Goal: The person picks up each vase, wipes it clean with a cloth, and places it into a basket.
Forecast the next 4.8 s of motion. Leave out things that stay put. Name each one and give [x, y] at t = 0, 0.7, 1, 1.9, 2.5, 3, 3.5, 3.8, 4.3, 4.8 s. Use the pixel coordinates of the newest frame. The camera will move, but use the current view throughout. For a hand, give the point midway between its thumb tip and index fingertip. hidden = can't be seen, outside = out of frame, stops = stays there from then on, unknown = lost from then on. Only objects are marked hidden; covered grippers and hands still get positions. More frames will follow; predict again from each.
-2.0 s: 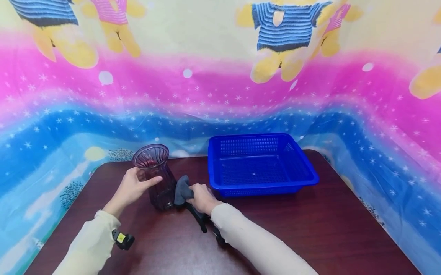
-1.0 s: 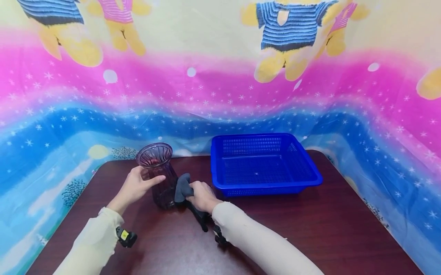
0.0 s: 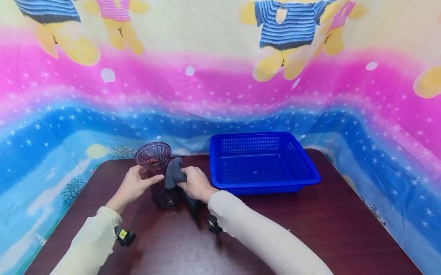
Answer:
dark gray cloth: [175, 175] [174, 172] [174, 173] [182, 187] [183, 190] [183, 190] [178, 182] [176, 178] [173, 172] [173, 174]
right hand: [179, 181] [176, 178] [177, 180] [184, 194] [186, 198] [187, 198] [182, 190] [179, 185] [176, 179] [176, 181]

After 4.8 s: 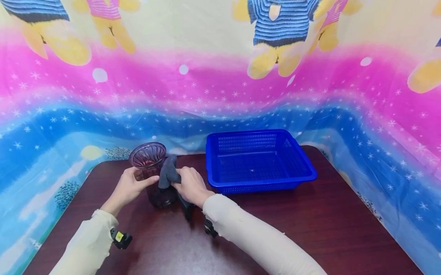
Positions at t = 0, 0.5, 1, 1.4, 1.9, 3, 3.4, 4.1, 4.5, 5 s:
dark gray cloth: [169, 174] [174, 181] [178, 187] [179, 190] [179, 189] [169, 174] [168, 171] [169, 176] [173, 180] [176, 187]
right hand: [172, 181] [177, 188] [182, 196] [183, 198] [182, 197] [173, 181] [171, 178] [172, 182] [176, 187] [181, 194]

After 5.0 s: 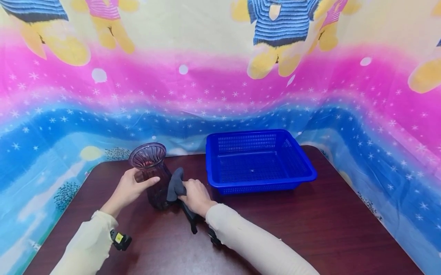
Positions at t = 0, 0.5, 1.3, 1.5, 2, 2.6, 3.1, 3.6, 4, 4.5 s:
dark gray cloth: [176, 187] [178, 189] [178, 188] [176, 187] [172, 179] [168, 172] [169, 174] [173, 180] [176, 185] [178, 189]
right hand: [181, 194] [182, 197] [182, 197] [181, 195] [177, 187] [172, 180] [173, 181] [177, 188] [180, 194] [183, 198]

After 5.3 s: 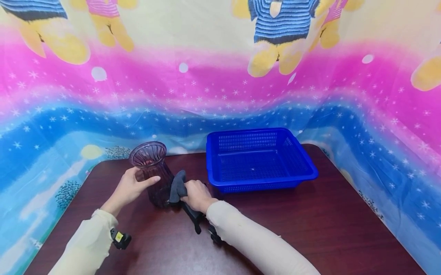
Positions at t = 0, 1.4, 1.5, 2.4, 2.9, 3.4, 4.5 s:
dark gray cloth: [179, 189] [169, 172] [168, 172] [171, 176] [175, 182] [178, 186] [180, 189]
right hand: [184, 198] [172, 180] [172, 179] [173, 184] [178, 189] [181, 195] [183, 197]

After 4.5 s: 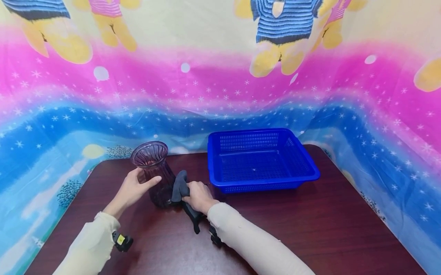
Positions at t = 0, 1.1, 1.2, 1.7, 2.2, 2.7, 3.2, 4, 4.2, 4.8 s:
dark gray cloth: [181, 189] [181, 189] [181, 189] [181, 189] [181, 189] [181, 189] [181, 189] [178, 185] [175, 181] [169, 171]
right hand: [184, 197] [184, 196] [184, 196] [184, 196] [184, 196] [184, 196] [184, 196] [180, 193] [178, 189] [171, 178]

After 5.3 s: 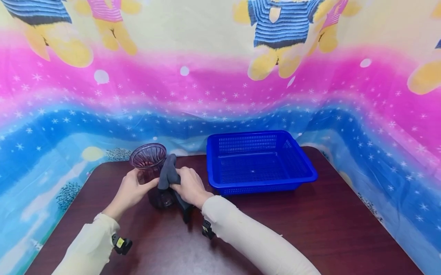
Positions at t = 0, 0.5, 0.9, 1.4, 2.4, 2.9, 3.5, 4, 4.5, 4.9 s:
dark gray cloth: [169, 175] [174, 182] [177, 187] [178, 190] [177, 189] [173, 180] [168, 172] [168, 172] [170, 177] [174, 183]
right hand: [170, 182] [176, 190] [180, 195] [182, 200] [180, 196] [175, 189] [170, 179] [171, 180] [175, 185] [178, 191]

